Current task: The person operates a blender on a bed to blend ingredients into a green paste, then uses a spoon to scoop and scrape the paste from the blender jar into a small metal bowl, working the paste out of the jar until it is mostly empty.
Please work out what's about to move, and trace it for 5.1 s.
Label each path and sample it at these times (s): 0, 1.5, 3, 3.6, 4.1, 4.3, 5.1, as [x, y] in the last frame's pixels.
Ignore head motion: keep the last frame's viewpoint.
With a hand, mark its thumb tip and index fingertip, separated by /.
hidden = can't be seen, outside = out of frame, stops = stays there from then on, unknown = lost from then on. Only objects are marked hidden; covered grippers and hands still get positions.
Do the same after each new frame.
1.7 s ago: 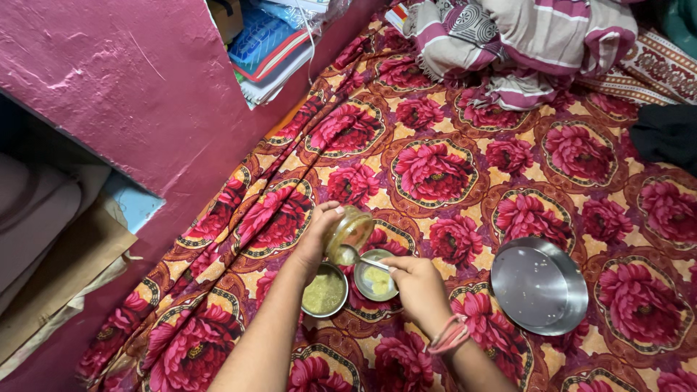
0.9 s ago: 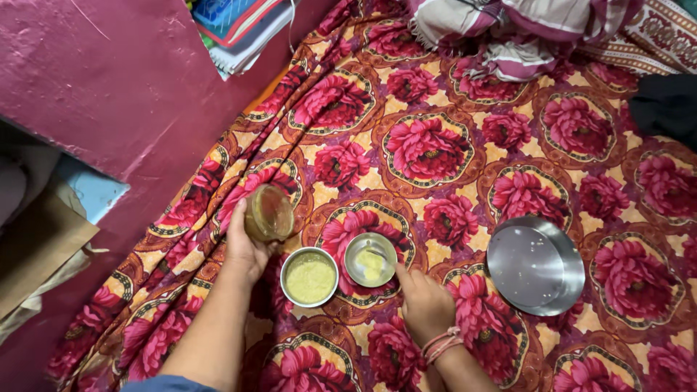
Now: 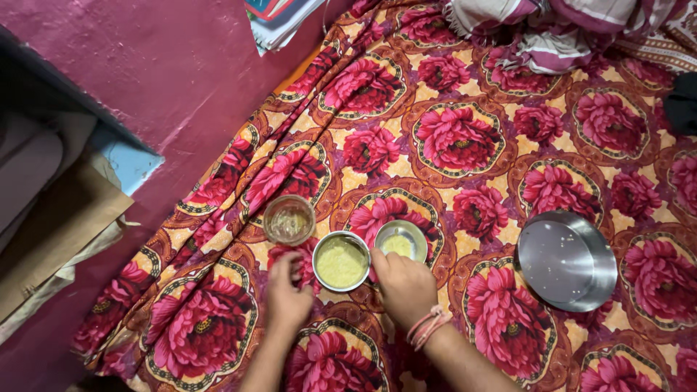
steel blender jar: [341, 261] [353, 233] [382, 223] [356, 213] stops
metal spoon: hidden [418, 241] [405, 236] [425, 243] [417, 251] [415, 248] [414, 255]
left hand: [302, 284]/[294, 252] [363, 256]/[332, 211] [387, 241]/[368, 196] [371, 234]/[336, 193] stops
right hand: [382, 275]/[377, 259] [438, 257]/[434, 245] [432, 235]/[422, 236] [447, 253]/[441, 244] [433, 267]/[425, 254] [433, 274]/[424, 253] [434, 283]/[422, 259]

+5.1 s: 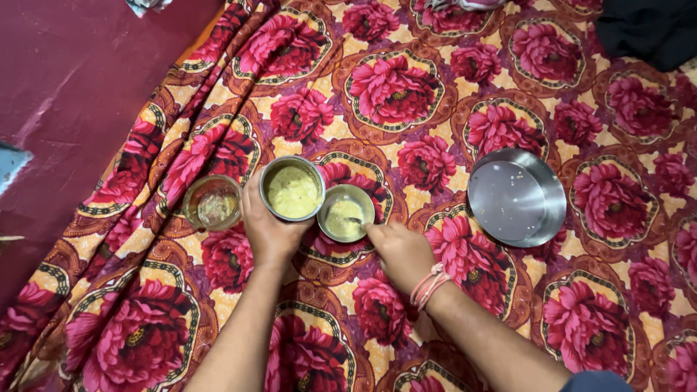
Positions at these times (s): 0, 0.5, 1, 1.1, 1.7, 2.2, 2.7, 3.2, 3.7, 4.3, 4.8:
steel blender jar: [292, 189] [302, 193] [309, 189] [309, 188] [304, 188] [289, 191] [294, 194] [303, 188] [300, 186] [304, 186] [292, 184]
metal spoon: [360, 223] [334, 196] [343, 189] [341, 194] [348, 198] [362, 206] [373, 200] [335, 192] [336, 204] [356, 194] [367, 215]
left hand: [313, 211]/[265, 172] [322, 212]/[274, 171] [324, 208]/[288, 162] [322, 206]/[287, 160] [322, 208]/[280, 163] [311, 211]/[262, 169] [316, 212]/[268, 170] [320, 205]/[277, 162] [318, 204]/[275, 161] [328, 204]/[281, 159] [315, 202]/[265, 161]
right hand: [384, 248]/[368, 226] [374, 219]/[359, 201] [358, 197]/[348, 186] [361, 197]/[353, 191] [382, 202]/[368, 199] [392, 228]/[378, 209] [402, 204]/[394, 196] [350, 192]/[343, 186] [361, 200]/[349, 201] [394, 196]/[381, 192] [393, 236]/[379, 218]

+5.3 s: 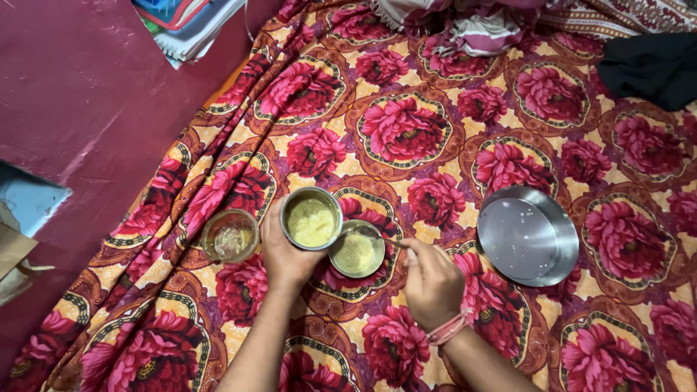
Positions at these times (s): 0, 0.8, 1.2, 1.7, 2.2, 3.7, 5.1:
metal spoon: [379, 237] [331, 241] [340, 235] [375, 246] [356, 224] [373, 228] [335, 217]
left hand: [334, 235]/[289, 197] [334, 237]/[291, 198] [333, 240]/[293, 200] [323, 239]/[281, 202] [330, 243]/[289, 204] [322, 239]/[275, 204] [331, 239]/[298, 197]
right hand: [412, 252]/[403, 242] [353, 240]/[341, 237] [370, 237]/[357, 236] [402, 258]/[393, 245] [385, 242]/[377, 231] [399, 235]/[388, 228] [358, 238]/[349, 221]

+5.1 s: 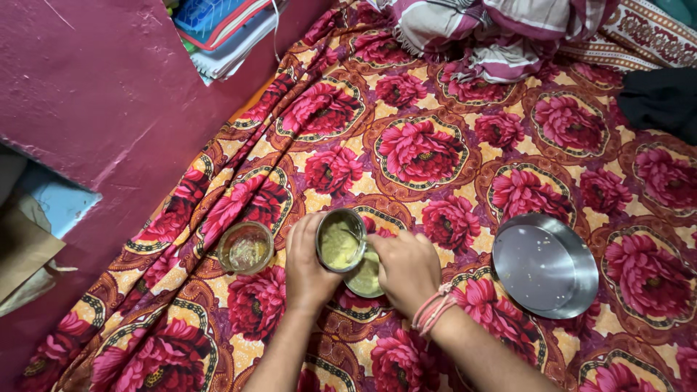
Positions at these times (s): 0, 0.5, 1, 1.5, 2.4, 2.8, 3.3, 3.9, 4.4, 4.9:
steel blender jar: [340, 241] [337, 235] [328, 232] [326, 232] [337, 236] [332, 233] [327, 231] [326, 232] [328, 238] [327, 239]
metal spoon: [357, 233] [368, 254] [386, 244] [395, 262] [360, 245] [363, 249] [398, 249] [390, 274] [383, 243] [349, 246]
left hand: [352, 254]/[322, 212] [351, 251]/[319, 209] [348, 250]/[310, 209] [344, 250]/[306, 208] [347, 249]/[318, 209] [344, 248]/[312, 208] [346, 247]/[307, 210] stops
right hand: [379, 255]/[370, 238] [394, 253]/[380, 251] [417, 252]/[404, 246] [422, 280]/[411, 263] [374, 243]/[365, 240] [387, 249]/[374, 247] [425, 255]/[412, 249] [416, 290]/[404, 273] [416, 265]/[402, 247] [365, 262]/[357, 246]

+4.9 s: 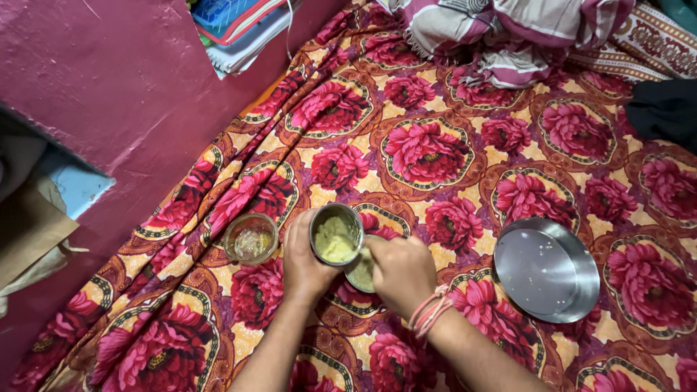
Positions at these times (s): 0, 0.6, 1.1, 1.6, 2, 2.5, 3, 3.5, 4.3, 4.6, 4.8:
metal spoon: [357, 242] [367, 254] [384, 253] [395, 259] [393, 248] [345, 228] [353, 247] [355, 252] [388, 265] [372, 231] [364, 222]
left hand: [351, 251]/[317, 210] [348, 252]/[326, 210] [356, 257]/[332, 209] [343, 255]/[311, 213] [344, 255]/[314, 213] [355, 252]/[321, 209] [357, 251]/[323, 206] [353, 249]/[324, 205] [345, 242]/[309, 202] [353, 246]/[323, 204] [356, 251]/[333, 206]
right hand: [372, 258]/[364, 242] [384, 250]/[375, 249] [414, 259]/[400, 255] [424, 284]/[410, 263] [424, 274]/[412, 254] [374, 255]/[357, 230] [389, 267]/[369, 246] [386, 258]/[369, 253] [419, 285]/[405, 262] [412, 262]/[394, 234] [384, 249]/[371, 222]

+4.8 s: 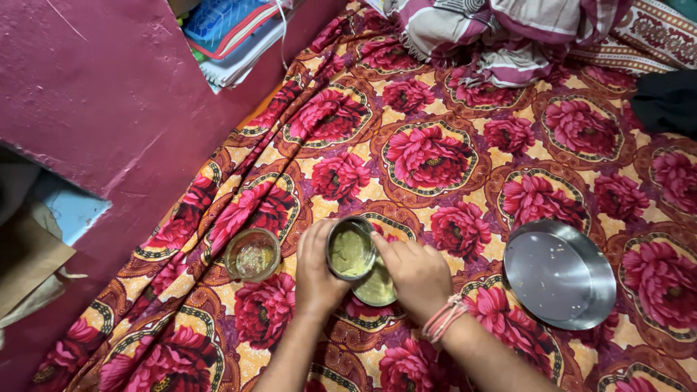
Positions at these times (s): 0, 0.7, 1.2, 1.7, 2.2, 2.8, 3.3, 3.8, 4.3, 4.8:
steel blender jar: [351, 248] [352, 253] [354, 252] [352, 251] [332, 246] [323, 250] [313, 250] [332, 249] [334, 239] [333, 239]
metal spoon: [368, 235] [375, 261] [373, 252] [374, 270] [406, 267] [401, 274] [389, 250] [348, 234] [350, 248] [354, 261]
left hand: [361, 264]/[335, 220] [353, 265]/[339, 223] [361, 268]/[337, 223] [362, 267]/[335, 222] [351, 261]/[310, 223] [347, 265]/[301, 233] [331, 267]/[296, 240] [350, 275]/[303, 239] [326, 262]/[301, 222] [328, 256]/[304, 219]
right hand: [389, 262]/[375, 235] [392, 264]/[382, 255] [397, 269]/[383, 248] [403, 274]/[386, 267] [440, 284]/[420, 268] [433, 294]/[418, 272] [425, 272]/[413, 253] [370, 261]/[358, 237] [371, 261]/[363, 244] [385, 267]/[368, 263]

